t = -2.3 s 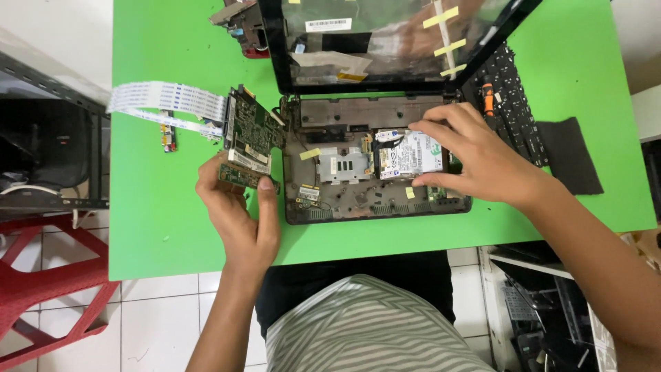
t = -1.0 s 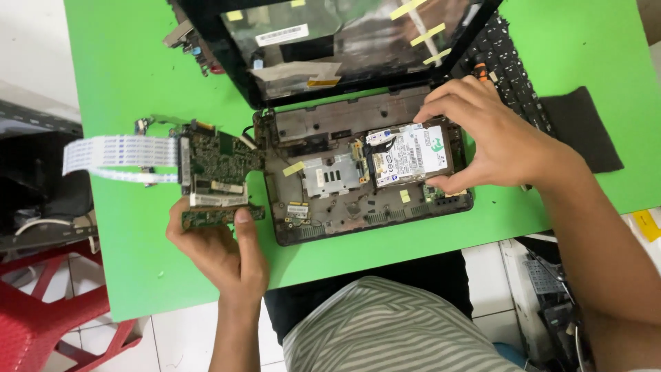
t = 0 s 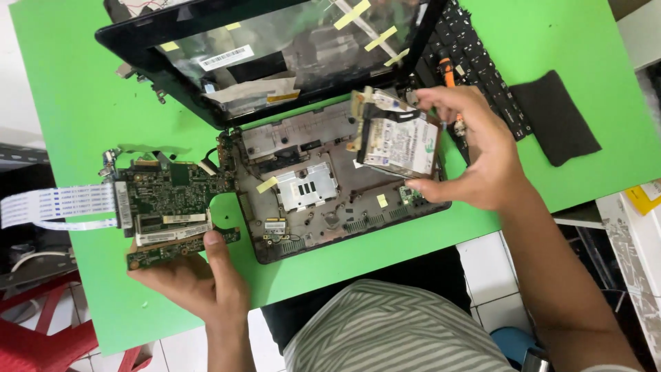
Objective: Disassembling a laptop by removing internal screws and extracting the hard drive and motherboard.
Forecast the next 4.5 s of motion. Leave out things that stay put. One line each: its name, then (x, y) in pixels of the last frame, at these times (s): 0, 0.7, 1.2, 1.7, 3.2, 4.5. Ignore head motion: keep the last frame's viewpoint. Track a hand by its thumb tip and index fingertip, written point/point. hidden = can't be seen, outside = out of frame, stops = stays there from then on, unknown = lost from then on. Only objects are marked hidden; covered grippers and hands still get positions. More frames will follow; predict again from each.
green motherboard with white ribbon cables: (174, 210) (178, 206) (200, 217) stops
hard drive with white label: (401, 142) (402, 144) (438, 117) (431, 132) (357, 156) (365, 161)
small drive connector board with black cable: (360, 118) (364, 120) (425, 67) (411, 86) (388, 132) (405, 149)
left hand: (206, 234)/(151, 239) (207, 238)/(117, 246) (198, 286)/(140, 253) (210, 307)/(144, 265) (370, 185)/(350, 127) (362, 193)/(360, 121)
right hand: (411, 179)/(428, 94) (403, 181)/(424, 113) (431, 158)/(464, 99) (419, 172)/(463, 103) (469, 114)/(463, 111) (468, 119)/(463, 119)

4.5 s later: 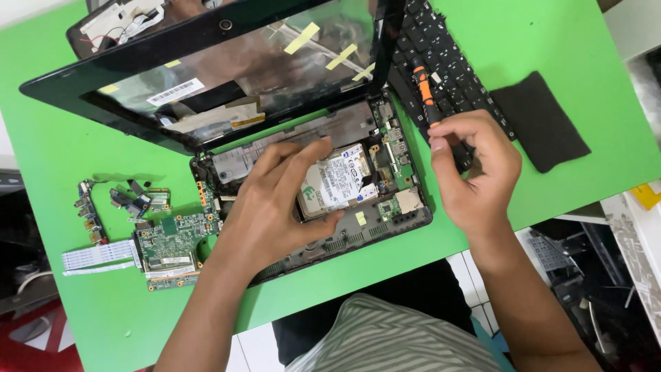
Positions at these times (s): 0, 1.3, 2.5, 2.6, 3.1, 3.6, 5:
right hand: (442, 133)/(435, 135) (435, 136)/(428, 138) (431, 140)/(426, 139) (431, 139)/(426, 140) (430, 138)/(425, 139) (419, 144)/(411, 135) (416, 145)/(405, 141)

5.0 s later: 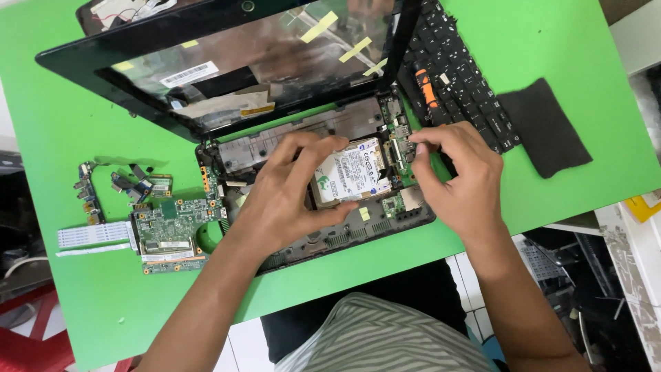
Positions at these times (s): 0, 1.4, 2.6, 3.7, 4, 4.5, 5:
hard drive with white label: (350, 174) (336, 180) (373, 171) (358, 173) (358, 173) (364, 173) (360, 164)
small drive connector board with black cable: (390, 158) (383, 167) (417, 162) (397, 168) (398, 169) (405, 169) (401, 164)
left hand: (354, 204)/(343, 142) (342, 212)/(331, 148) (289, 147)/(272, 110) (304, 167)/(302, 150) (306, 178)/(305, 156) (299, 174)/(298, 156) (299, 172)/(300, 153)
right hand: (424, 144)/(414, 140) (378, 180)/(389, 137) (388, 202)/(355, 150) (369, 204)/(344, 147) (367, 204)/(346, 147) (377, 205)/(350, 148) (370, 196)/(349, 135)

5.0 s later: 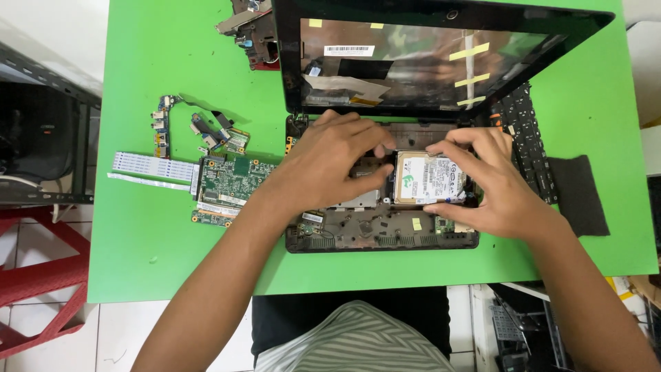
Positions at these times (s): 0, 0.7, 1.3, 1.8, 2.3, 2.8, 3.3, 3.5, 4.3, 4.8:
hard drive with white label: (431, 179) (424, 185) (420, 186) (421, 185) (421, 186) (419, 187) (428, 188) (445, 175) (414, 183) (415, 184)
small drive connector board with black cable: (471, 189) (464, 193) (459, 193) (463, 195) (462, 196) (460, 193) (469, 191) (482, 179) (455, 188) (456, 188)
left hand: (389, 168)/(390, 152) (393, 216)/(405, 168) (390, 216)/(405, 158) (391, 216)/(409, 158) (390, 223)/(408, 151) (356, 123)/(365, 113) (346, 126)/(353, 119) (346, 126)/(353, 121) (373, 153)/(374, 143) (385, 166)/(380, 152)
right hand: (430, 210)/(430, 151) (423, 217)/(425, 157) (420, 216)/(418, 157) (421, 214)/(417, 159) (420, 218)/(417, 160) (420, 217)/(417, 161) (431, 220)/(426, 159) (445, 206)/(449, 141) (420, 219)/(412, 155) (412, 214)/(415, 156)

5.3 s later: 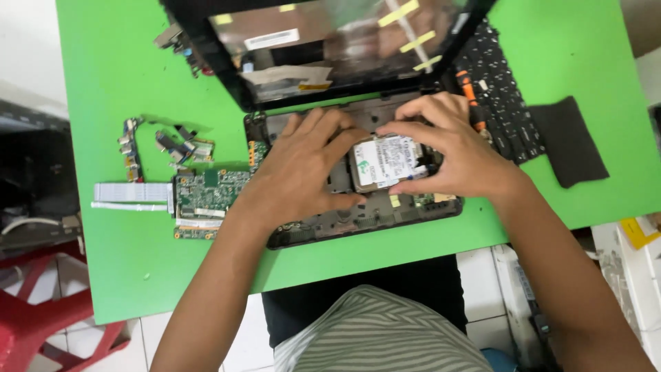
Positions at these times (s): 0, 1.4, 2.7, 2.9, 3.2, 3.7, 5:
hard drive with white label: (387, 162) (392, 160) (392, 160) (384, 148) (391, 165) (398, 159) (403, 160)
small drive connector board with black cable: (431, 159) (427, 150) (432, 155) (452, 145) (495, 72) (483, 75) (479, 78)
left hand: (361, 203)/(364, 134) (384, 195)/(385, 132) (383, 189)/(399, 124) (378, 180)/(382, 113) (377, 197)/(393, 138) (382, 189)/(399, 132) (391, 187)/(403, 131)
right hand: (394, 196)/(380, 133) (483, 85)/(460, 88) (434, 153)/(430, 159) (457, 139)/(456, 148) (487, 88)/(482, 93) (479, 91)/(477, 93) (470, 96)/(472, 98)

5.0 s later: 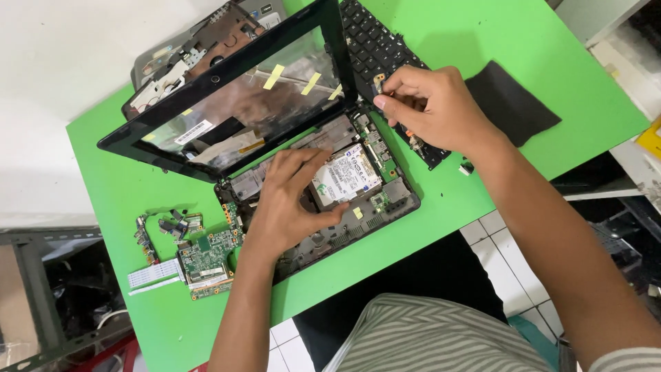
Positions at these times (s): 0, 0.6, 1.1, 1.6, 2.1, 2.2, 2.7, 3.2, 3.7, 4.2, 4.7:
hard drive with white label: (344, 177) (344, 177) (334, 181) (340, 178) (340, 180) (340, 180) (341, 179) (334, 183) (343, 180) (342, 181) (332, 183)
left hand: (346, 202)/(333, 154) (347, 208)/(338, 161) (333, 221)/(299, 148) (327, 219)/(299, 171) (324, 219)/(301, 168) (325, 220)/(301, 169) (326, 220)/(298, 171) (312, 225)/(293, 175) (323, 222)/(308, 171) (326, 217)/(323, 183) (322, 214)/(316, 192)
right hand: (379, 104)/(382, 104) (373, 108)/(377, 110) (378, 102)/(379, 103) (378, 104)/(383, 105) (375, 111)/(376, 110) (374, 110)/(376, 109) (390, 87)/(390, 95) stops

